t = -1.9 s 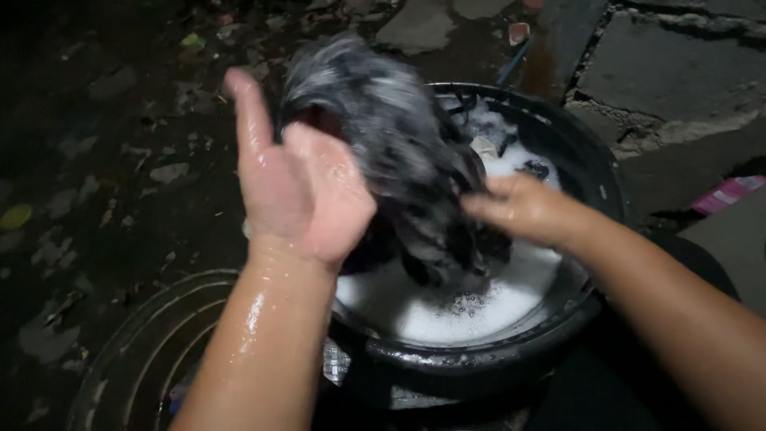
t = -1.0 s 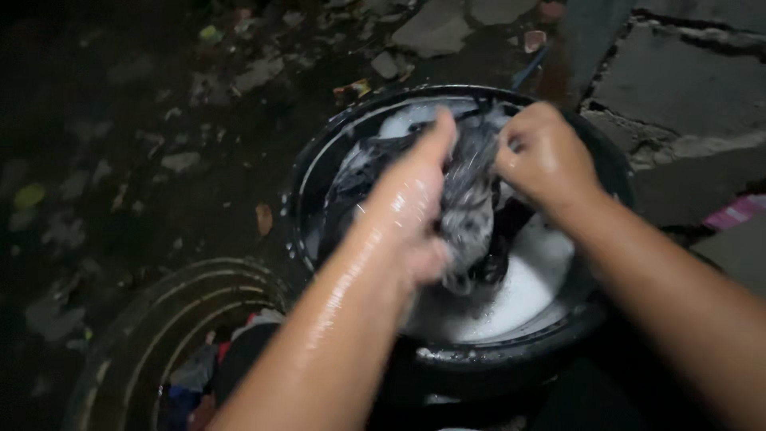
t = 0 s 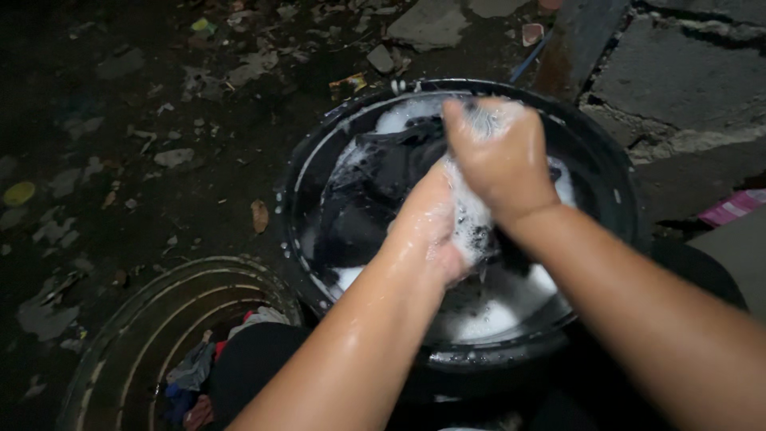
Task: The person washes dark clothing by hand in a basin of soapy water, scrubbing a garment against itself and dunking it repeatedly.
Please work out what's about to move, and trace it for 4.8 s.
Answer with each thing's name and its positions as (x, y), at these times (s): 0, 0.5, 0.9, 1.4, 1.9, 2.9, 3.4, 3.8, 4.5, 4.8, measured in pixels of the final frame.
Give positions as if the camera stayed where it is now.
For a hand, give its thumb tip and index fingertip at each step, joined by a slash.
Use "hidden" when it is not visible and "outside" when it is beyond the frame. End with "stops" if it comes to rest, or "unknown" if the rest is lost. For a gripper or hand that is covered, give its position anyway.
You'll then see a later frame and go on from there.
wet black garment: (479, 215) (490, 187) (500, 128) (478, 240) (501, 163) (474, 226) (468, 253) (467, 243) (456, 267) (467, 203)
left hand: (463, 150)/(484, 154) (462, 112)/(489, 141) (423, 113)/(460, 127) (465, 149)/(496, 162) (454, 116)/(446, 164) (468, 112)/(471, 134) (446, 153)/(468, 157) (472, 146)/(503, 179) (444, 222)/(434, 222) (430, 122)/(469, 136)
right hand: (423, 116)/(440, 142) (492, 118)/(476, 115) (564, 15)/(507, 25) (393, 209)/(412, 228) (568, 37)/(532, 61) (479, 116)/(462, 145) (420, 110)/(441, 161) (448, 121)/(460, 153) (502, 265)/(504, 241) (474, 104)/(458, 108)

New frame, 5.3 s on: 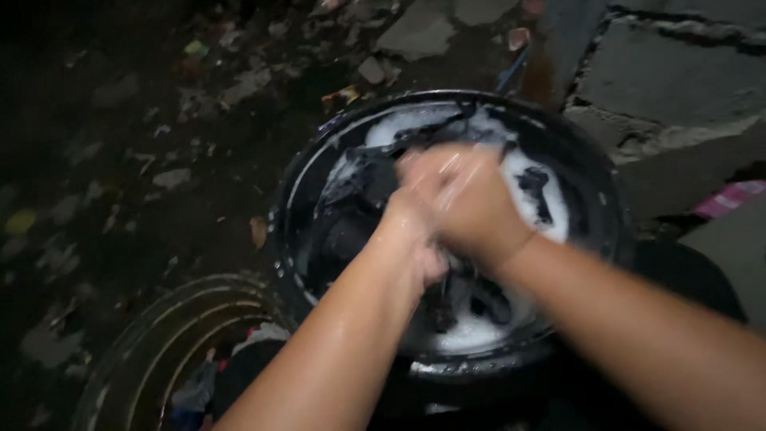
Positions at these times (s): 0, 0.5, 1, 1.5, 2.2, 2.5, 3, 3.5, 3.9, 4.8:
wet black garment: (461, 281) (499, 131) (462, 253) (461, 167) (454, 261) (438, 257) (439, 121) (420, 177) (453, 245) (423, 158)
left hand: (444, 151)/(475, 174) (453, 136)/(461, 158) (437, 147)/(468, 160) (413, 94)/(463, 98) (425, 166)/(457, 172) (432, 165)/(465, 182) outside (336, 121)/(381, 122) (438, 151)/(458, 158) (343, 99)/(381, 116)
right hand: (420, 171)/(434, 186) outside/(532, 20) (392, 137)/(406, 161) (511, 86)/(443, 107) (388, 168)/(400, 174) (407, 151)/(408, 169) (489, 145)/(431, 151) (442, 107)/(432, 93) (409, 145)/(408, 154) (503, 39)/(429, 103)

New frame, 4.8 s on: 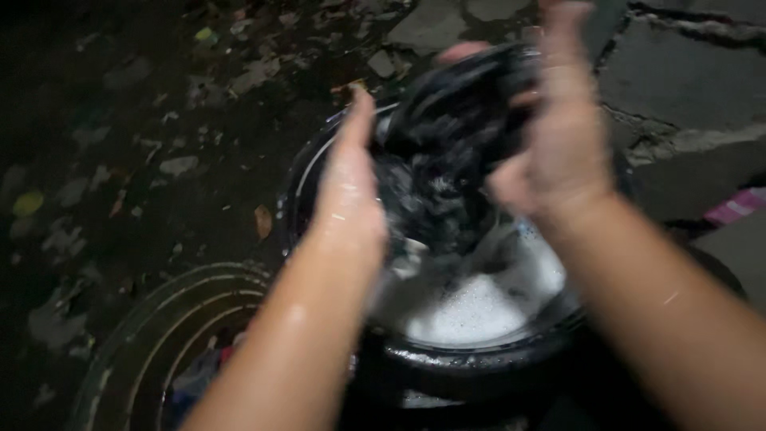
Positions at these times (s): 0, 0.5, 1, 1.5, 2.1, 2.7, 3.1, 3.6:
wet black garment: (443, 156) (408, 238) (441, 191) (482, 256) (476, 227) (480, 258) (481, 264) (457, 260)
left hand: (365, 92)/(400, 111) (434, 136)/(466, 150) (372, 64)/(399, 52) (441, 151)/(469, 157) (482, 134)/(471, 140) (468, 129)/(488, 149) (459, 147)/(500, 167) (450, 298)/(442, 277)
right hand: (536, 36)/(453, 99) (391, 180)/(406, 197) (504, 104)/(483, 136) (403, 136)/(417, 174) (503, 52)/(502, 105) (437, 92)/(445, 136) (427, 141)/(434, 166) (496, 285)/(488, 282)

